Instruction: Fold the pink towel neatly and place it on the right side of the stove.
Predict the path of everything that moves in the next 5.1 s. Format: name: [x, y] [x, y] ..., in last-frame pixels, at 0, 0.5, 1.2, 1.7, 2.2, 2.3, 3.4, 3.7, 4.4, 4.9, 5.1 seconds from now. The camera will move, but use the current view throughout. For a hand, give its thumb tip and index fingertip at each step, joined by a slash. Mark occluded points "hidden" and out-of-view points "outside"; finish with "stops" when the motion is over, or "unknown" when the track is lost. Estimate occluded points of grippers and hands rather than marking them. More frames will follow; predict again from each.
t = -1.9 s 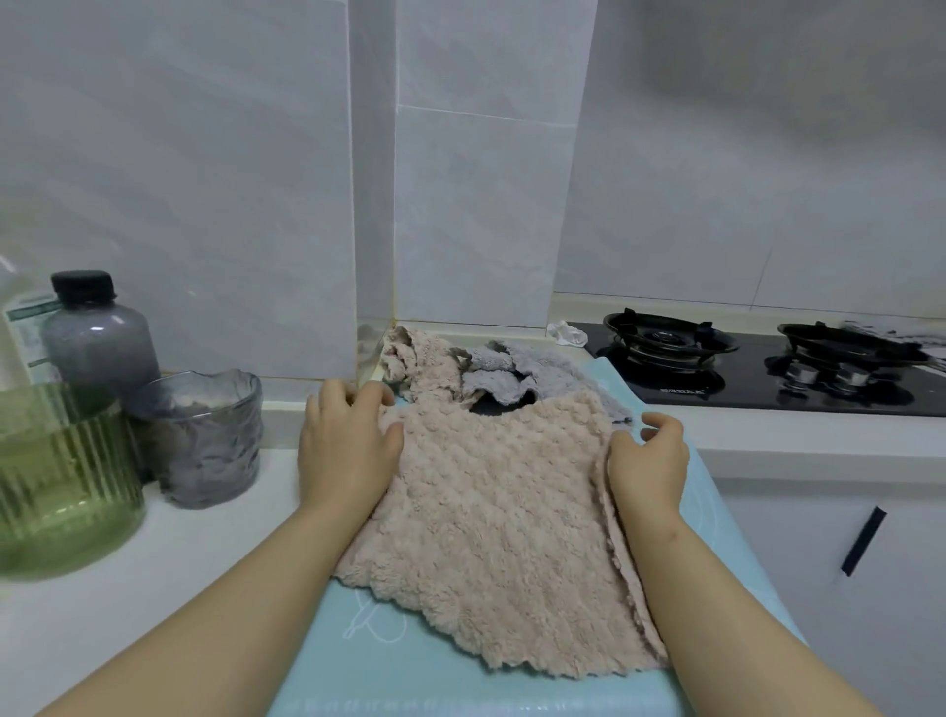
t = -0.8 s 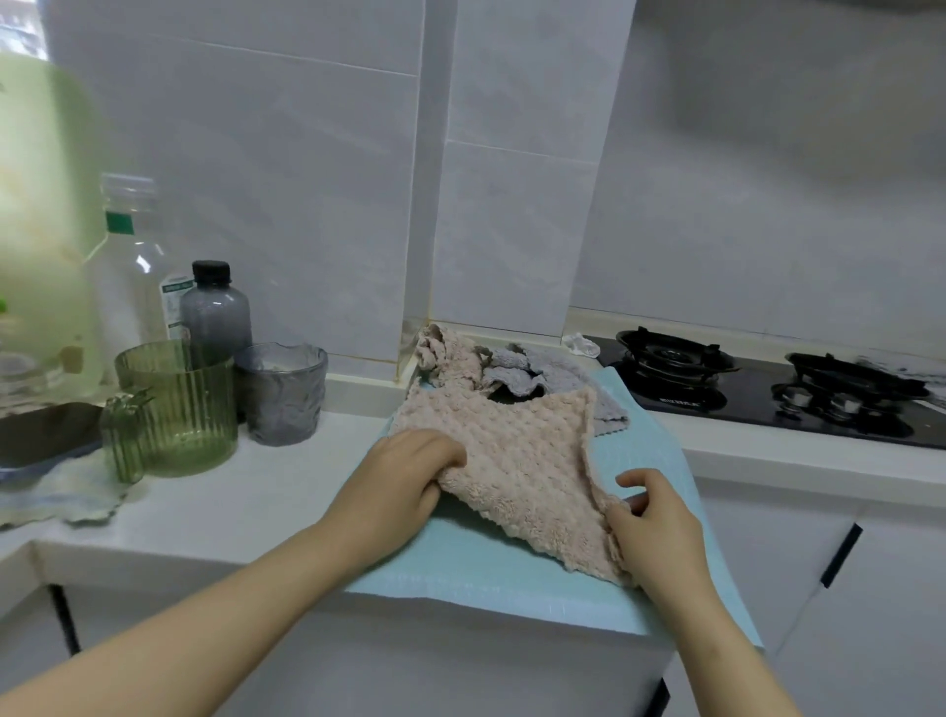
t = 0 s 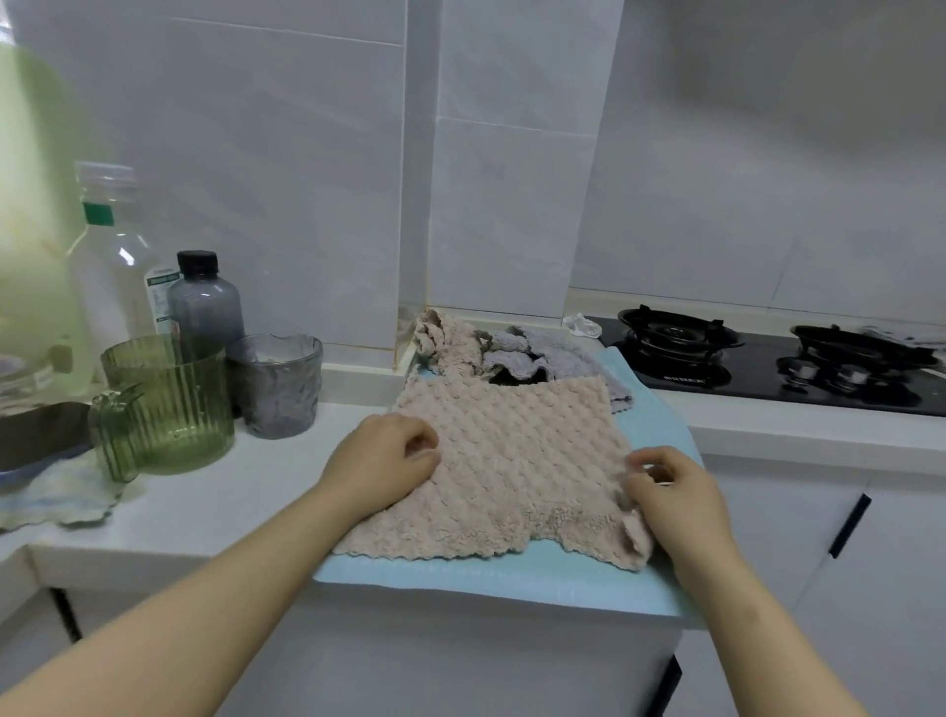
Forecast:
pink towel: [503, 466] [512, 474] [512, 472] [512, 459] [513, 496] [517, 509] [504, 463] [506, 463] [507, 461] [516, 454] [518, 452]
left hand: [436, 446]/[440, 439] [444, 458]/[445, 449] [401, 543]/[423, 524] [455, 495]/[468, 477] [429, 545]/[426, 540] [436, 543]/[426, 535] [416, 397]/[418, 404] [418, 400]/[419, 405] [428, 412]/[408, 416] [404, 392]/[429, 403] [439, 401]/[440, 396]
right hand: [629, 481]/[615, 464] [626, 482]/[623, 472] [658, 541]/[610, 517] [612, 516]/[640, 555] [639, 538]/[632, 549] [648, 542]/[646, 558] [619, 420]/[608, 428] [619, 423]/[610, 431] [597, 419]/[609, 436] [610, 401]/[625, 393] [613, 417]/[624, 403]

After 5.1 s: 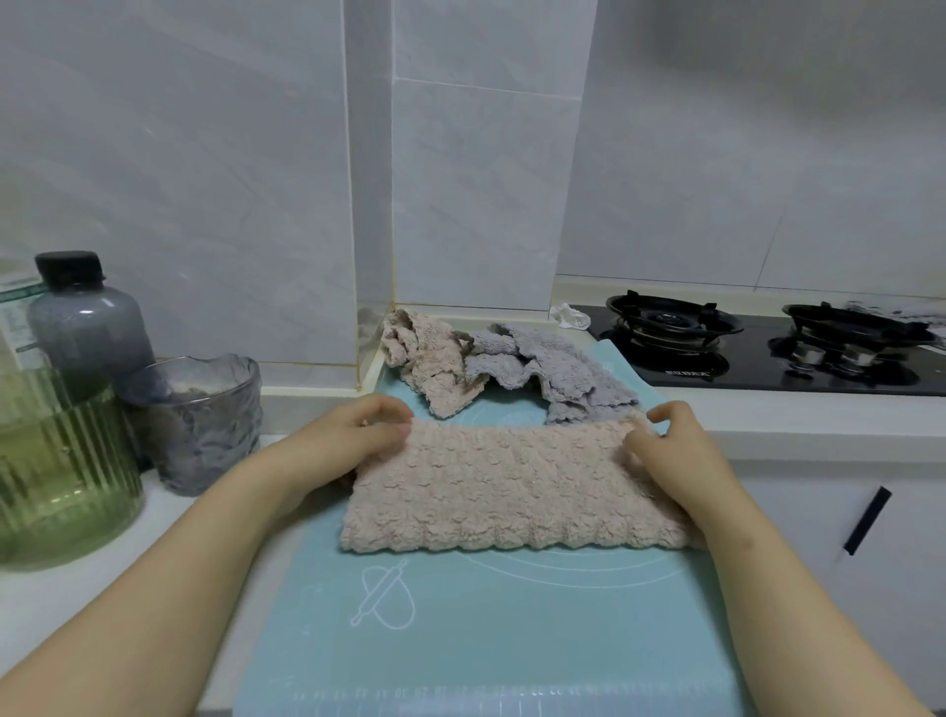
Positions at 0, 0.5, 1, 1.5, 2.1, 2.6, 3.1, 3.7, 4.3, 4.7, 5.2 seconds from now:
pink towel: [517, 485] [513, 487] [402, 481] [412, 474] [415, 459] [409, 466] [430, 474] [445, 457] [508, 317] [887, 331] outside
left hand: [416, 430]/[417, 423] [410, 453]/[422, 438] [383, 379]/[411, 429] [402, 417]/[415, 424] [411, 438]/[420, 420] [394, 378]/[410, 348] [423, 472]/[416, 429] [429, 476]/[420, 426] [465, 385]/[416, 339] [811, 351]/[746, 312] outside
right hand: [627, 432]/[637, 413] [632, 463]/[631, 461] [427, 395]/[407, 358] [469, 402]/[473, 392] [482, 474]/[446, 455] [452, 407]/[443, 386] [455, 467]/[459, 425] [458, 460]/[481, 437] [508, 395]/[514, 375] [879, 375]/[859, 362] outside

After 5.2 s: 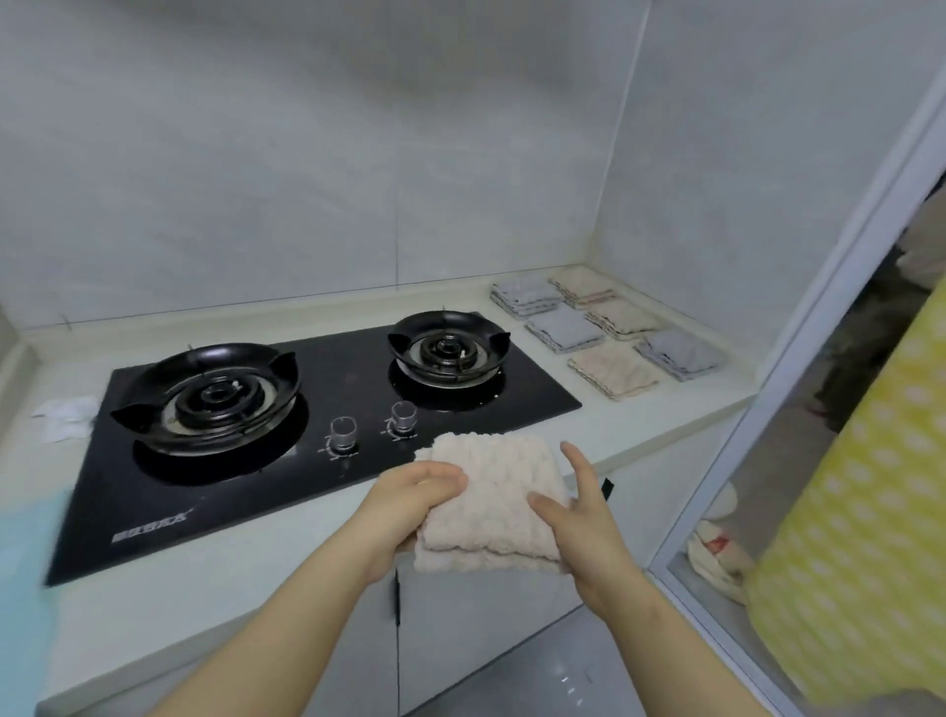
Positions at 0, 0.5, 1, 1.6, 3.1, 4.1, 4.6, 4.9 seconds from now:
pink towel: [492, 500] [583, 344] [620, 300] [640, 291] [656, 284] hidden hidden hidden
left hand: [471, 479]/[476, 470] [572, 346]/[566, 327] [596, 316]/[599, 300] [622, 305]/[614, 297] [552, 310]/[544, 309] outside outside outside
right hand: [533, 483]/[554, 432] [609, 353]/[598, 342] [634, 311]/[628, 302] [646, 300]/[635, 295] [562, 307]/[550, 308] outside outside outside

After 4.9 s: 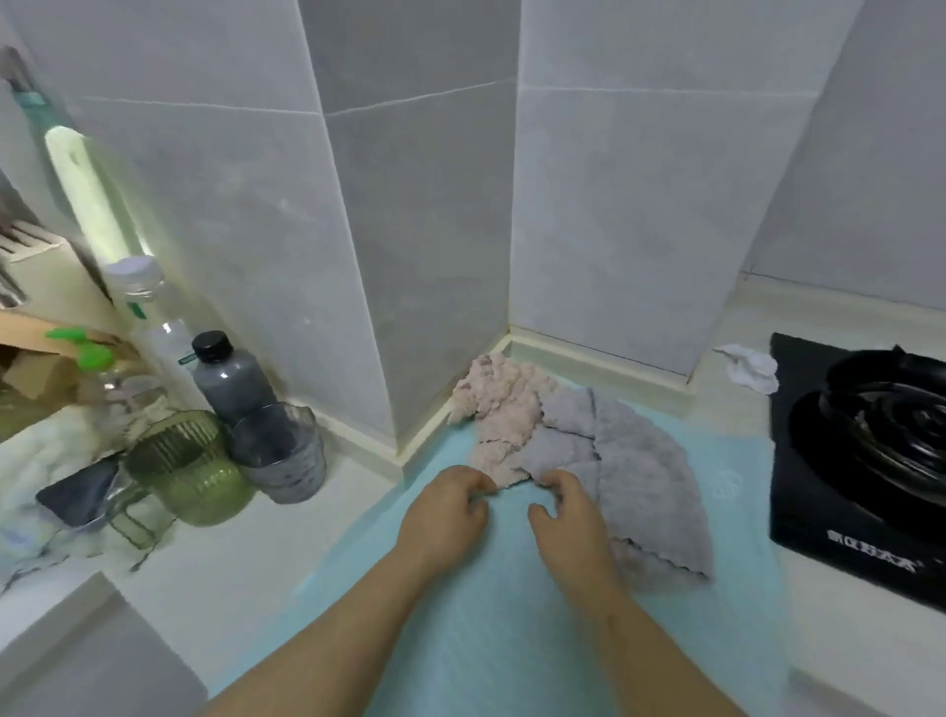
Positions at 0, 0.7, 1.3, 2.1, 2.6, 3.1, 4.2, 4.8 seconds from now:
pink towel: [500, 409] [487, 415] [450, 473] [465, 526] [472, 484] [462, 480] [470, 530] [494, 547]
gray towel: [624, 476] [624, 476] [614, 504] [584, 503] [596, 515] [628, 516] [550, 493] [550, 493]
left hand: [475, 498]/[494, 483] [489, 468]/[486, 471] [461, 521]/[446, 534] [457, 511]/[478, 468] [423, 454]/[431, 464] [413, 441]/[417, 449] [438, 539]/[448, 488] [399, 451]/[395, 448]
right hand: [536, 505]/[535, 473] [541, 539]/[564, 498] [528, 547]/[537, 490] [544, 535]/[563, 475] [537, 515]/[612, 480] [562, 540]/[609, 502] [477, 507]/[480, 512] [529, 511]/[515, 519]

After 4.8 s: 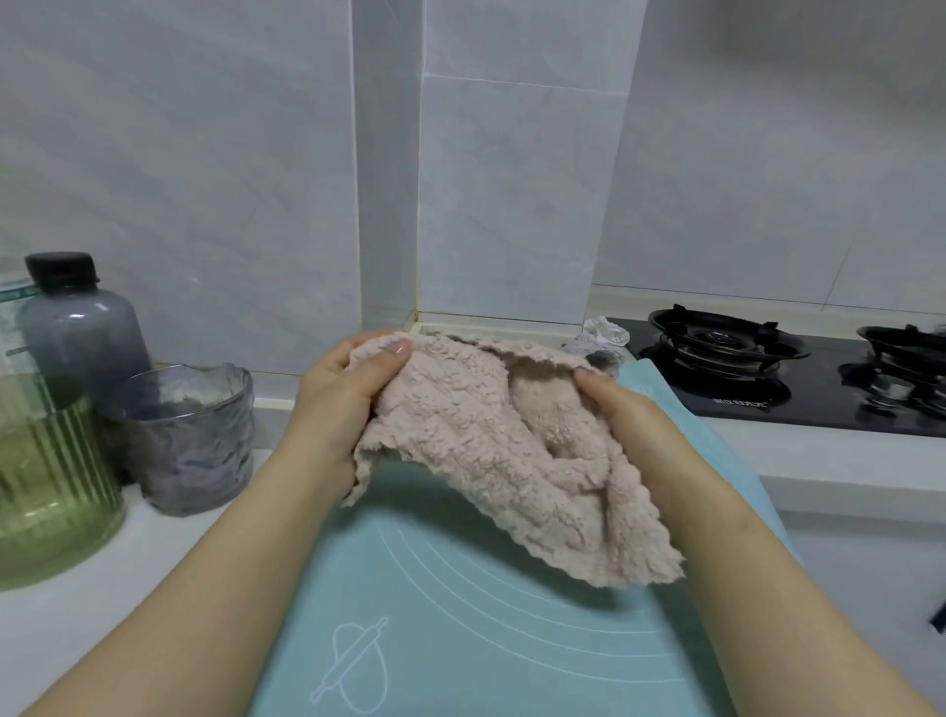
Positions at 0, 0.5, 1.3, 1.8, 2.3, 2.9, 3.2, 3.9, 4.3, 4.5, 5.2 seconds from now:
pink towel: [517, 451] [505, 528] [516, 521] [534, 500] [538, 492] [530, 498] [543, 504] [547, 609] [534, 588] stops
left hand: [411, 342]/[410, 334] [487, 509]/[501, 412] [416, 419]/[427, 401] [464, 421]/[478, 423] [454, 497]/[465, 481] [431, 525]/[452, 525] [444, 568]/[513, 544] outside/[406, 688] [412, 513]/[403, 458] [393, 485]/[425, 498] [479, 664]/[483, 584]
right hand: [561, 371]/[542, 396] [526, 460]/[507, 412] [590, 440]/[562, 414] [597, 389]/[582, 386] [565, 587]/[569, 515] [623, 561]/[630, 561] [616, 570]/[601, 551] [700, 588]/[743, 655] [646, 483]/[654, 444] [632, 479]/[624, 466] [597, 668]/[588, 592]

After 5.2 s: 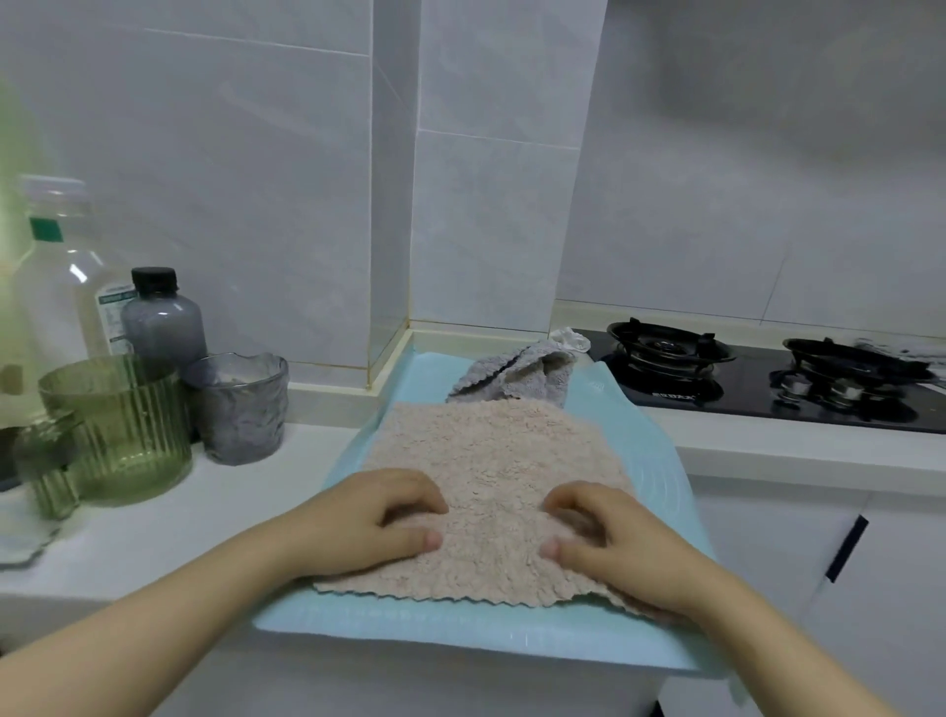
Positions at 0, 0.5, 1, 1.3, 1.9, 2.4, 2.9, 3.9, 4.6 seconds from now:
pink towel: [492, 500] [493, 499] [496, 499] [497, 547] [494, 520] [490, 495] [490, 499] [500, 485] [504, 476]
left hand: [455, 538]/[459, 503] [418, 623]/[435, 530] [369, 535]/[379, 534] [361, 558]/[358, 559] [368, 435]/[376, 439] [380, 421]/[385, 429] [376, 429]/[384, 431] [417, 421]/[413, 404] [439, 469]/[430, 436]
right hand: [532, 544]/[531, 503] [562, 575]/[551, 557] [626, 580]/[611, 588] [652, 607]/[670, 637] [630, 474]/[673, 505] [598, 450]/[602, 466] [590, 451]/[593, 457] [608, 453]/[614, 429] [611, 468]/[617, 441]

